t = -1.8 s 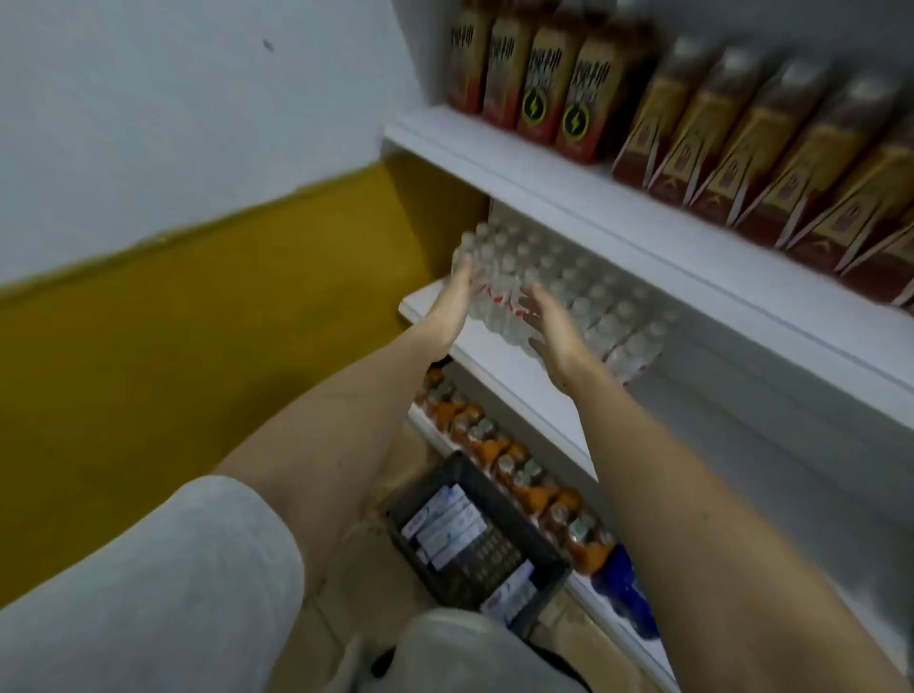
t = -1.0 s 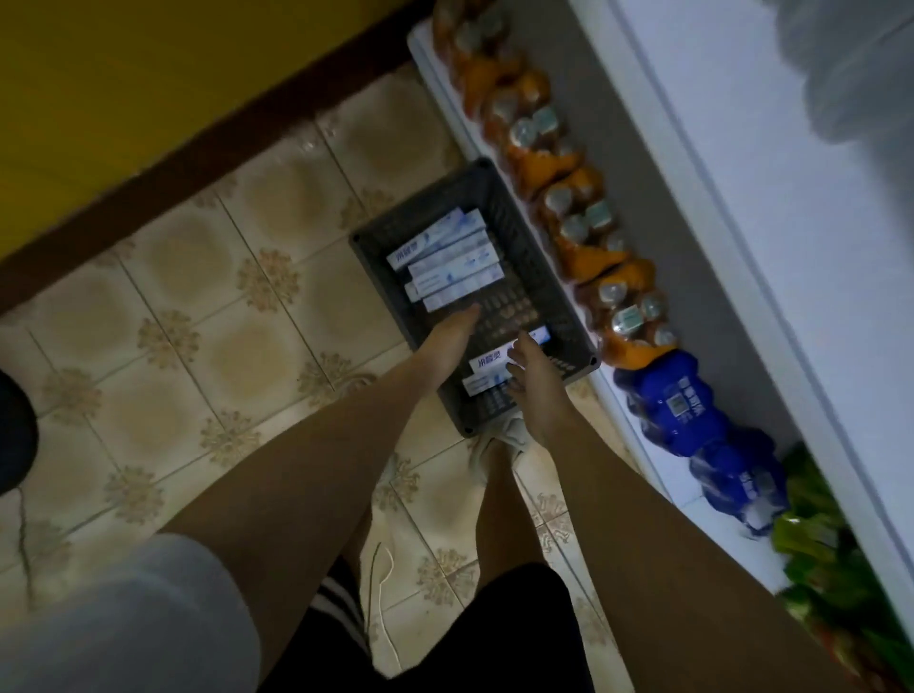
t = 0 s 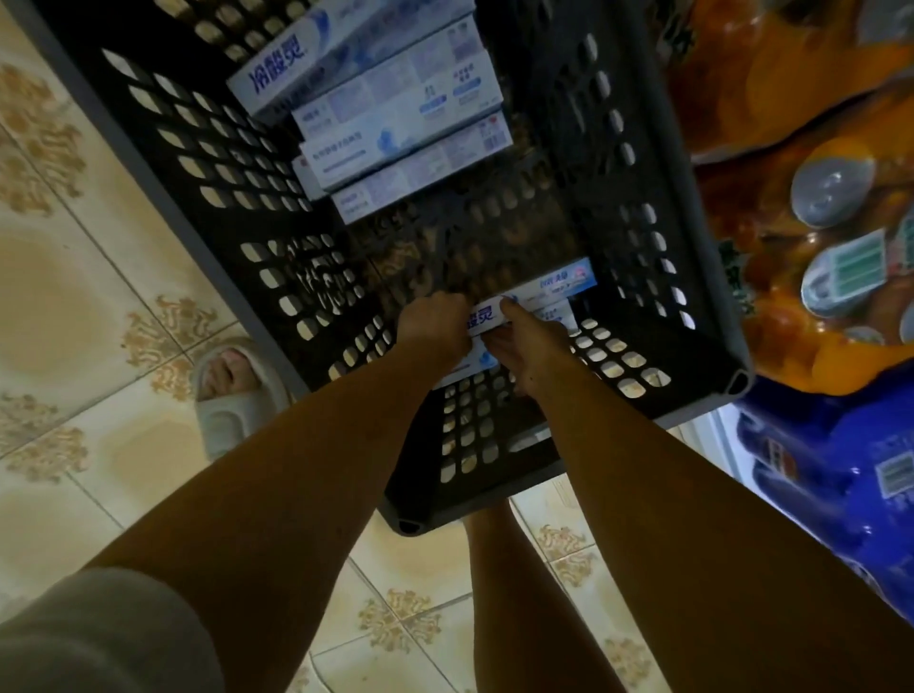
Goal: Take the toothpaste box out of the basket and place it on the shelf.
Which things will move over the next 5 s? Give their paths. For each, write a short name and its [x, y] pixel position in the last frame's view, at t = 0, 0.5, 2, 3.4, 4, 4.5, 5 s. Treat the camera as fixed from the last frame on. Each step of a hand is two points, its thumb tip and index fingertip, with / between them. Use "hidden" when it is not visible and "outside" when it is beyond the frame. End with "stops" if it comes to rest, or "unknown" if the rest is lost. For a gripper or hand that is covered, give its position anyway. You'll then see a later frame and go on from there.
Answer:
white and blue toothpaste box: [521, 297] [527, 270] hidden hidden hidden hidden hidden
left hand: [462, 333]/[457, 306] [442, 293]/[452, 224] unknown
right hand: [499, 306]/[498, 317] [513, 251]/[520, 262] unknown

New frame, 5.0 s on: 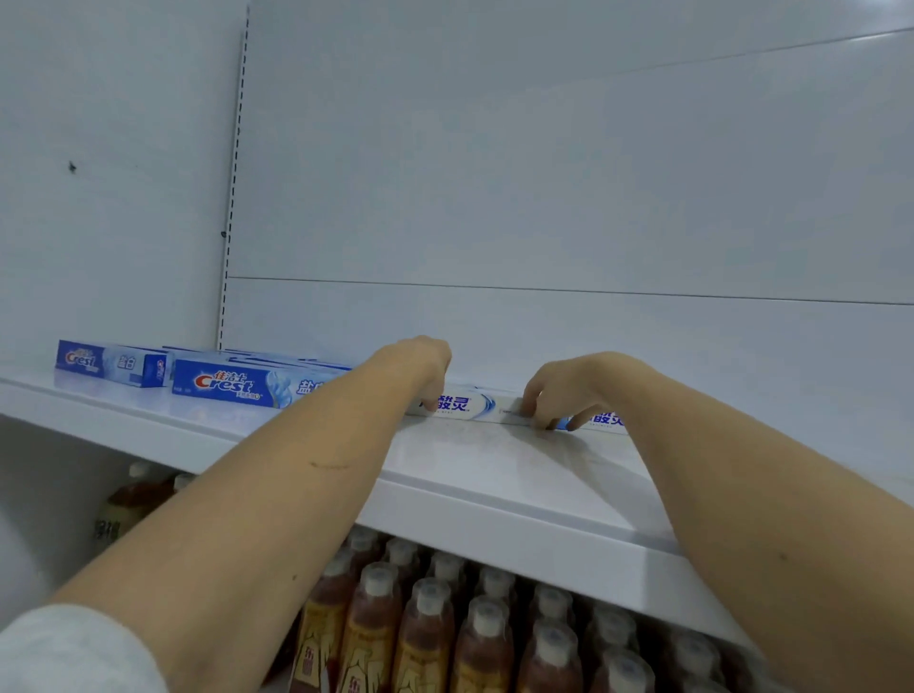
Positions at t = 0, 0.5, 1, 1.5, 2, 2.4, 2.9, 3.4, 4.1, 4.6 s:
left hand: [431, 406]/[429, 381] [448, 355]/[424, 355] [364, 288]/[345, 314] outside/[62, 385] outside outside outside unknown
right hand: [542, 420]/[534, 422] [532, 370]/[527, 380] [438, 289]/[437, 317] [183, 362]/[168, 380] outside outside outside outside outside outside

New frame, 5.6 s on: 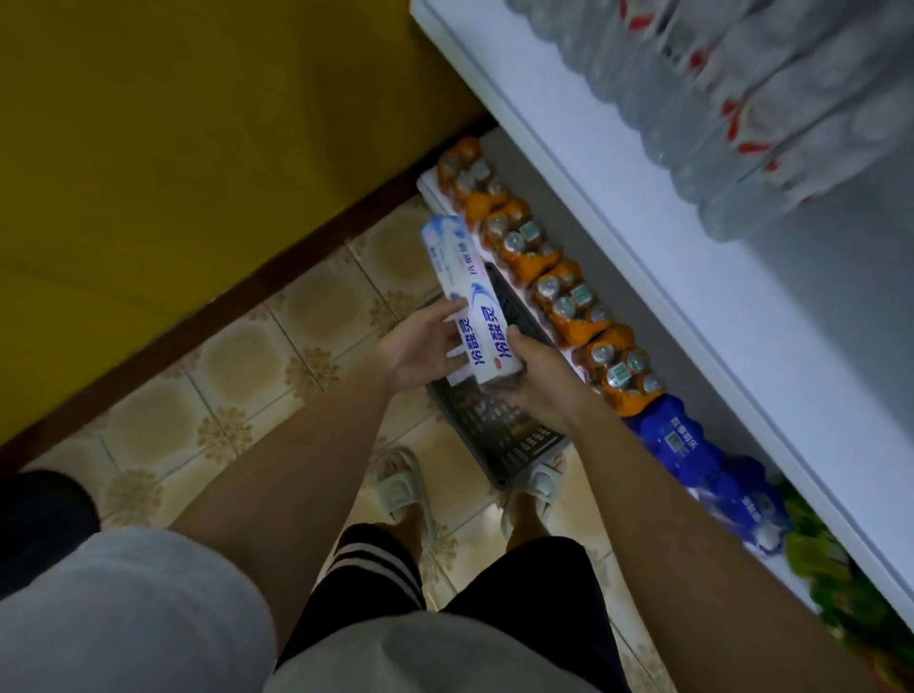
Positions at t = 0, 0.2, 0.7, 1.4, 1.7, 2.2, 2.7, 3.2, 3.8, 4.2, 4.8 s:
white and blue toothpaste box: [471, 297] [460, 244] [456, 187] outside hidden hidden hidden hidden hidden hidden hidden
left hand: [472, 304]/[485, 311] [465, 241]/[490, 263] [482, 233]/[477, 201] outside unknown
right hand: [503, 330]/[480, 338] [466, 307]/[456, 316] [711, 3]/[600, 97] outside unknown

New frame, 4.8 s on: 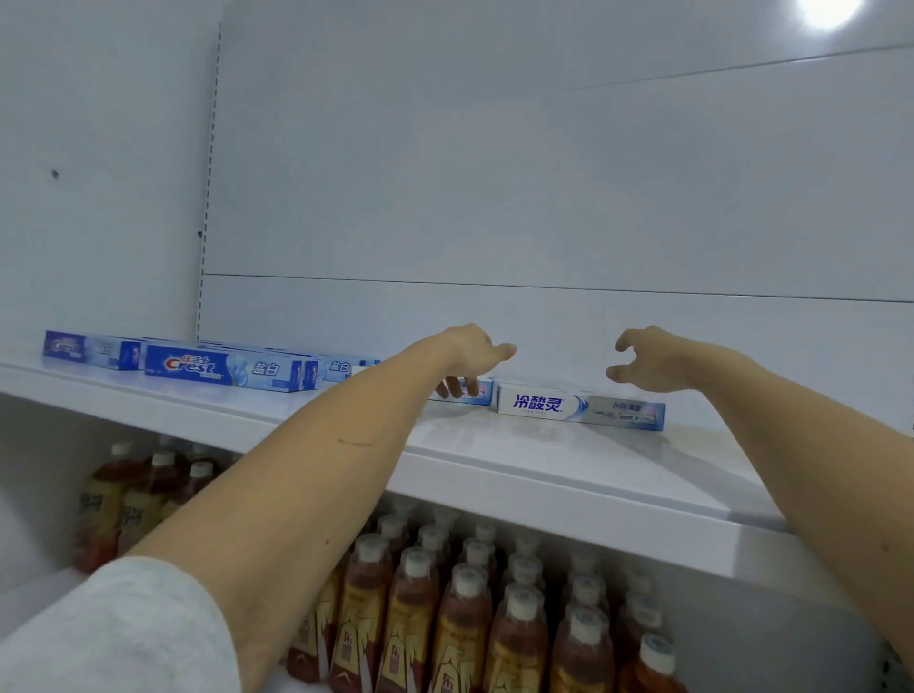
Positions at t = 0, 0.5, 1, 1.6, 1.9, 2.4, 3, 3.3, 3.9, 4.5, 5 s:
left hand: [509, 341]/[483, 357] [331, 285]/[326, 311] outside outside outside outside outside outside outside outside outside
right hand: [604, 362]/[617, 339] [393, 315]/[405, 323] outside/[9, 412] outside outside outside outside outside outside outside outside

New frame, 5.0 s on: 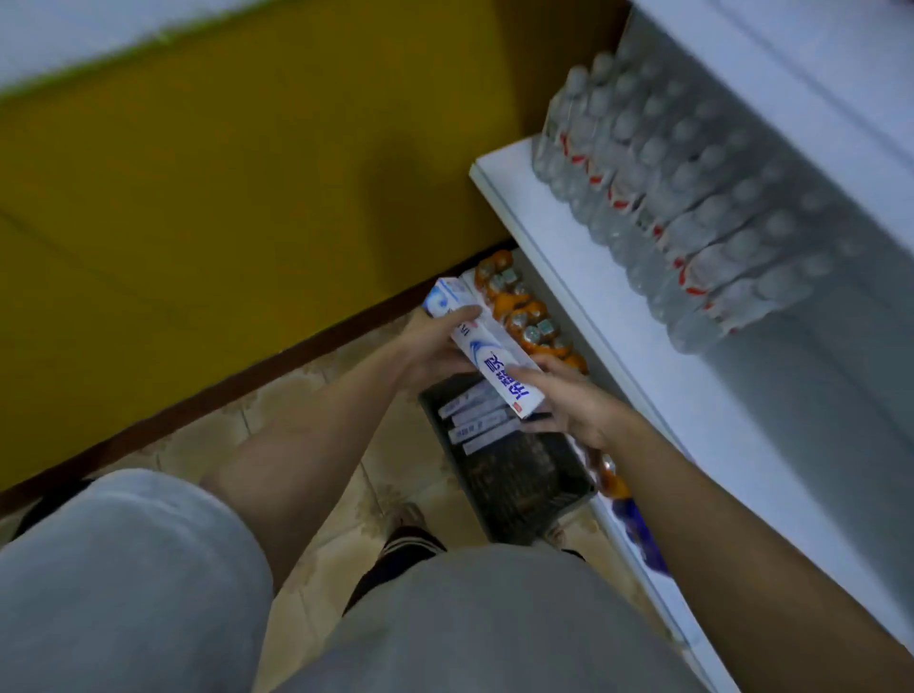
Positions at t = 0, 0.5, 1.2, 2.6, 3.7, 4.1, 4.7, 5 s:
white and blue toothpaste box: [486, 347] [540, 224] [619, 91] hidden hidden hidden hidden hidden
left hand: [483, 309]/[477, 315] [537, 208]/[528, 193] [658, 99]/[699, 60] unknown
right hand: [509, 361]/[506, 366] [586, 248]/[544, 262] outside unknown

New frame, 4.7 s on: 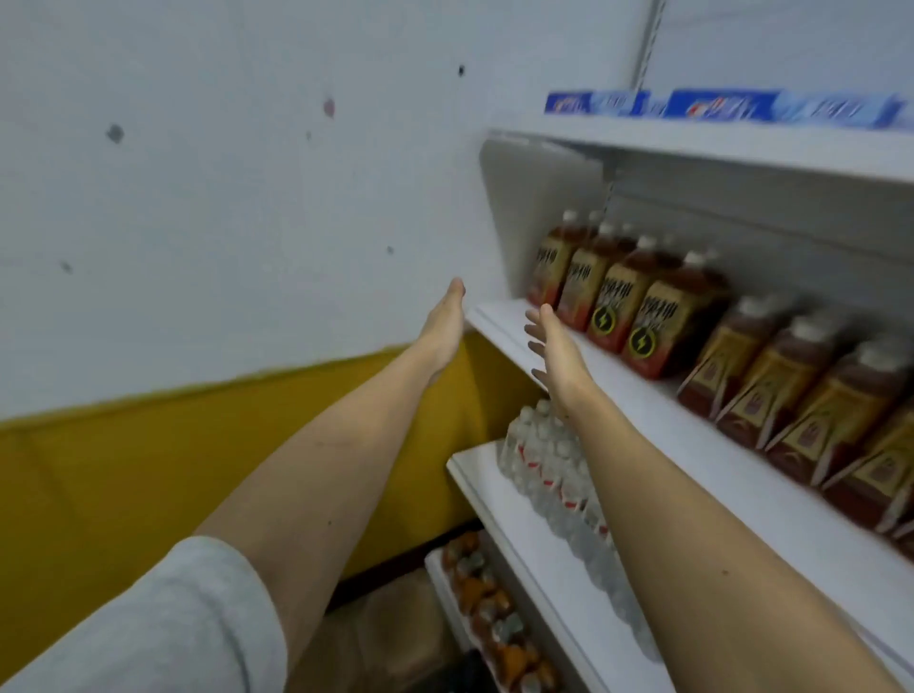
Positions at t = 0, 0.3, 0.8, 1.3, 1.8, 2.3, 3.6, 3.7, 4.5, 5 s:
white and blue toothpaste box: outside outside outside outside outside outside [486, 685] [484, 675] [570, 443] [722, 210]
left hand: [456, 281]/[461, 291] [430, 400]/[429, 410] [440, 620]/[442, 634] outside outside outside outside/[473, 679] outside/[472, 662] [517, 422]/[534, 405] [645, 184]/[652, 179]
right hand: [544, 306]/[525, 311] [512, 413]/[496, 414] [482, 613]/[467, 625] outside outside outside [543, 648]/[542, 630] [538, 631]/[532, 613] [622, 453]/[626, 426] [779, 250]/[805, 205]

